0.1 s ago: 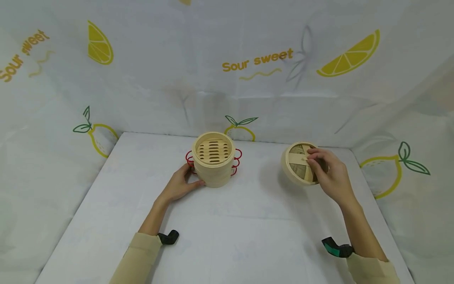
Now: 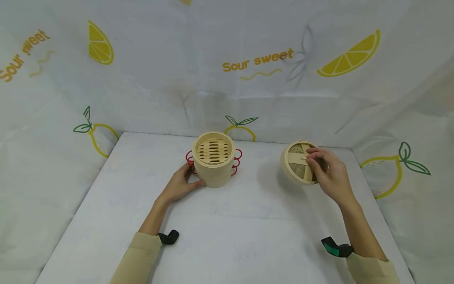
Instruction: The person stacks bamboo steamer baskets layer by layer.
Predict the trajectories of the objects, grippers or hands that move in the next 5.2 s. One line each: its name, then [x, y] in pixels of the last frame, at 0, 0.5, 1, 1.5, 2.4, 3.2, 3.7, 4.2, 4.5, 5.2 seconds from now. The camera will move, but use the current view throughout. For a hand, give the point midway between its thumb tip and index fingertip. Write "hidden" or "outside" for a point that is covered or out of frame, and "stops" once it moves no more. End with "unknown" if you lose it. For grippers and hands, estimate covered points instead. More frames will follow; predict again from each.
round bamboo steamer lid: [302, 164] [296, 158] [290, 155] [282, 153] [263, 145] [249, 142] [241, 141] [231, 139] [223, 139] [215, 142]
right hand: [315, 161] [309, 155] [303, 152] [295, 150] [274, 142] [261, 137] [251, 136] [241, 134] [234, 134] [225, 136]

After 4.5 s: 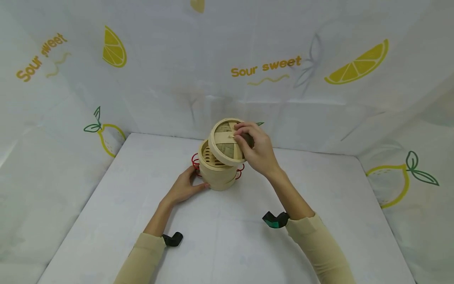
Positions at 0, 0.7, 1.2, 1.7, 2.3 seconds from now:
round bamboo steamer lid: [230, 142] [222, 145] [218, 147] stops
right hand: [240, 137] [231, 139] [225, 141] stops

